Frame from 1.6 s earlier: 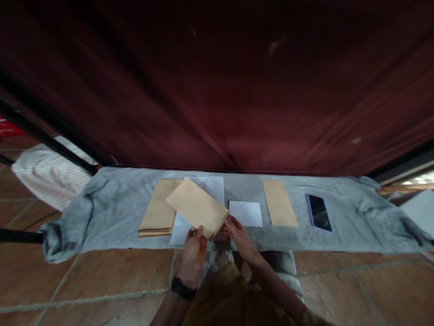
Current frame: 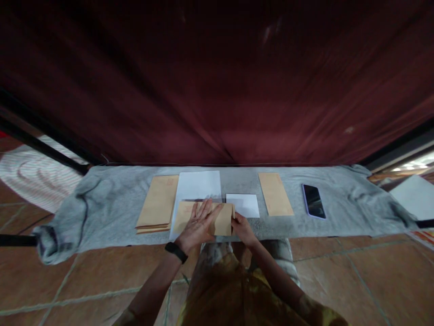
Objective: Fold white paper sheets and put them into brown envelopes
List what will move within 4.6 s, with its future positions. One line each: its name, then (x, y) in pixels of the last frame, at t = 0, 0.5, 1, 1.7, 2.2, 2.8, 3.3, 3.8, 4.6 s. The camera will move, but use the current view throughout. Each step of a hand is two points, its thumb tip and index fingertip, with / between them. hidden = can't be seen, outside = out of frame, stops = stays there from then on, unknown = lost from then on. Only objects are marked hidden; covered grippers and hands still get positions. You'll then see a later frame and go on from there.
brown envelope: (204, 218) (206, 218) (207, 217) (197, 215) stops
folded white paper: (243, 206) (243, 206) (243, 206) (243, 206) (242, 204) (242, 206) (245, 206) (240, 209) (232, 215)
left hand: (215, 237)/(220, 207) (216, 234)/(226, 206) (218, 233)/(226, 205) (213, 226)/(218, 197) (207, 224)/(210, 195) (207, 227)/(211, 197) (208, 227)/(212, 199) (208, 227)/(213, 199) (209, 229)/(216, 201)
right hand: (228, 218)/(224, 218) (230, 219)/(227, 216) (233, 221)/(232, 214) (232, 217)/(224, 215) (239, 211)/(235, 205) (245, 204)/(243, 194) (255, 198)/(250, 197) unknown

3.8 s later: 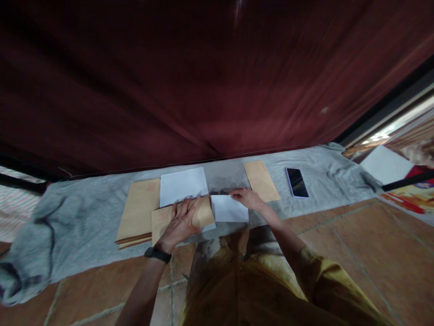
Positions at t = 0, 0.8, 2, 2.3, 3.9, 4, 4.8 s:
brown envelope: (182, 221) (185, 219) (191, 217) (192, 217) (222, 187) stops
folded white paper: (229, 203) (221, 210) (219, 203) hidden hidden hidden hidden
left hand: (198, 227)/(198, 198) (199, 228)/(202, 199) (204, 227)/(207, 198) (205, 226)/(208, 198) (225, 210)/(216, 197) (223, 209)/(215, 196) (216, 213)/(218, 200)

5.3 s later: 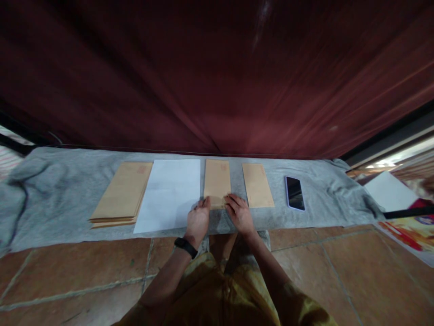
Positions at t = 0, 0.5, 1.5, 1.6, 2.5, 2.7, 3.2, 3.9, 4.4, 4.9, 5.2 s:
brown envelope: (218, 183) (218, 183) (225, 188) (227, 189) (222, 182) (222, 184) stops
left hand: (206, 208)/(209, 198) (207, 204)/(205, 195) (210, 202)/(211, 198) (211, 202)/(212, 199) (208, 195)/(212, 191) (208, 196)/(212, 192) (208, 208)/(212, 198) (212, 221)/(219, 215) (214, 217)/(218, 211) (213, 218)/(218, 211) (214, 211)/(216, 211)
right hand: (228, 206)/(224, 198) (234, 200)/(232, 193) stops

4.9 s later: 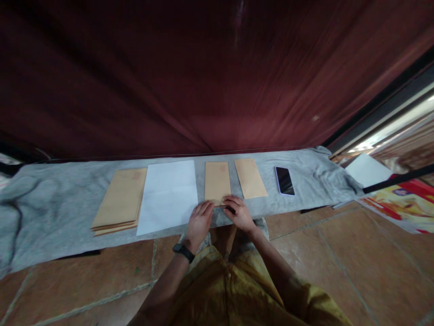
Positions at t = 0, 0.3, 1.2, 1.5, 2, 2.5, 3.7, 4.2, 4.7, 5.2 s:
left hand: (211, 213)/(216, 206) (211, 206)/(214, 206) (222, 218)/(225, 208) (224, 219)/(225, 206) (223, 217)/(224, 204) (222, 216)/(223, 202) (220, 213)/(220, 199) (219, 211)/(215, 200) (222, 211)/(212, 200) (220, 213)/(210, 201)
right hand: (225, 209)/(222, 204) (226, 205)/(223, 204) (226, 204)/(224, 202) (227, 204)/(224, 201) (229, 203)/(228, 194) (229, 197)/(228, 196) (220, 208)/(216, 199) (222, 209)/(221, 199) (227, 208)/(227, 198) (225, 209)/(225, 197)

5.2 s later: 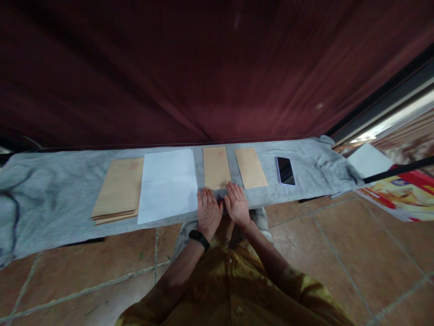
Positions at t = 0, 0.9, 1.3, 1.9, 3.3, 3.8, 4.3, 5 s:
brown envelope: (216, 168) (216, 167) (217, 167) (217, 166) (217, 167) (217, 167) (217, 166) (209, 159)
left hand: (220, 202)/(210, 190) (218, 201)/(212, 188) (221, 202)/(221, 189) (219, 203)/(215, 189) (219, 202)/(214, 190) (223, 202)/(224, 189) (219, 201)/(216, 189) (210, 186)/(212, 187)
right hand: (225, 198)/(225, 186) (223, 198)/(223, 186) (225, 198)/(223, 187) (226, 197)/(225, 186) (223, 199)/(223, 186) (226, 198)/(224, 186) (228, 195)/(230, 183) (220, 185)/(215, 178)

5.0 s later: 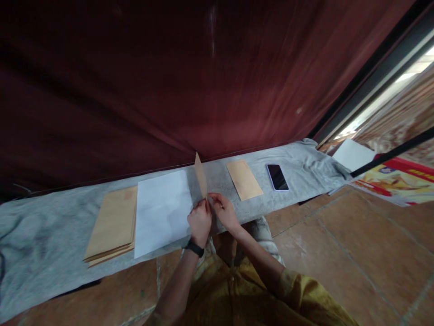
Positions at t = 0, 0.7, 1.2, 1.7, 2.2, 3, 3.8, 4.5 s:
brown envelope: (201, 178) (206, 185) stops
left hand: (205, 205)/(208, 206) (214, 206)/(214, 208) (220, 217)/(219, 204) (219, 221)/(217, 206) (219, 220)/(213, 207) (220, 208)/(220, 196) (215, 184)/(213, 175) (216, 206)/(215, 195)
right hand: (215, 202)/(210, 197) (220, 199)/(223, 204) (221, 201)/(219, 198) (222, 208)/(219, 202) (220, 214)/(218, 203) (225, 213)/(221, 202) stops

